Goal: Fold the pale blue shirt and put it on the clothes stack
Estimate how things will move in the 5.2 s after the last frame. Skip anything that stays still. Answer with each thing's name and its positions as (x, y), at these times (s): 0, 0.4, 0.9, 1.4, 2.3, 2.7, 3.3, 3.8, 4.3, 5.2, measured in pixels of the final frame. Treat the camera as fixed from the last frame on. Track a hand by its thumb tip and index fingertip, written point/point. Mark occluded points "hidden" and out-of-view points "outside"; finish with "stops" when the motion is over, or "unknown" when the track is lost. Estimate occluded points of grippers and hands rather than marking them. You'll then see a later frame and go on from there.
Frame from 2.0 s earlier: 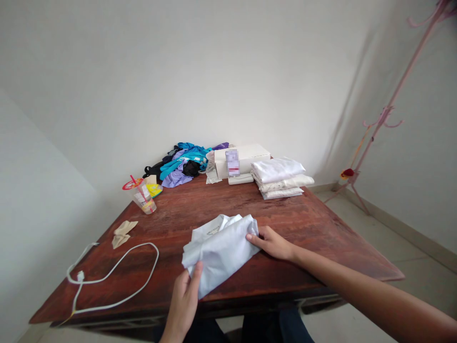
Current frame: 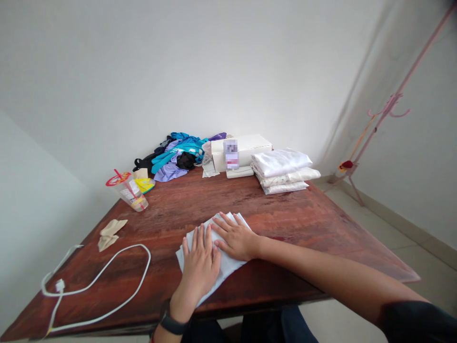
pale blue shirt: (215, 252) (217, 246) (225, 234) (224, 235) (216, 234) (215, 236) (213, 234) (207, 227) (207, 225) (212, 230)
left hand: (212, 247)/(209, 227) (214, 237)/(215, 219) (218, 220)/(221, 208) (223, 210)/(224, 203) (218, 211)/(210, 207) (213, 213)/(204, 213) (210, 217)/(206, 213) (204, 211)/(200, 207) (203, 207)/(201, 205) (207, 209)/(210, 205)
right hand: (215, 243)/(210, 225) (218, 235)/(215, 217) (220, 224)/(221, 208) (224, 226)/(221, 209) unknown

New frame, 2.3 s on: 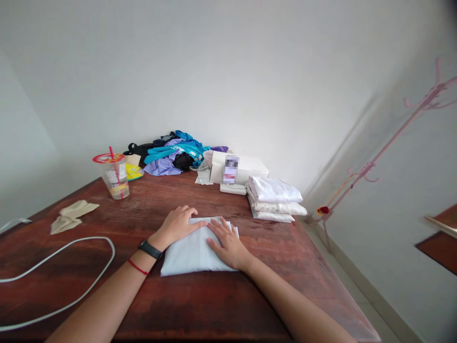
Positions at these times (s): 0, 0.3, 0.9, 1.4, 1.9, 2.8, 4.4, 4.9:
pale blue shirt: (199, 247) (198, 248) (198, 246) (197, 236) (199, 234) (202, 241) (277, 182) (277, 180)
left hand: (206, 222)/(197, 216) (200, 223)/(189, 220) (198, 226)/(192, 221) (195, 217)/(190, 212) (195, 213)/(192, 210) (197, 216)/(200, 213) (196, 206)/(195, 209) (196, 206)/(196, 210)

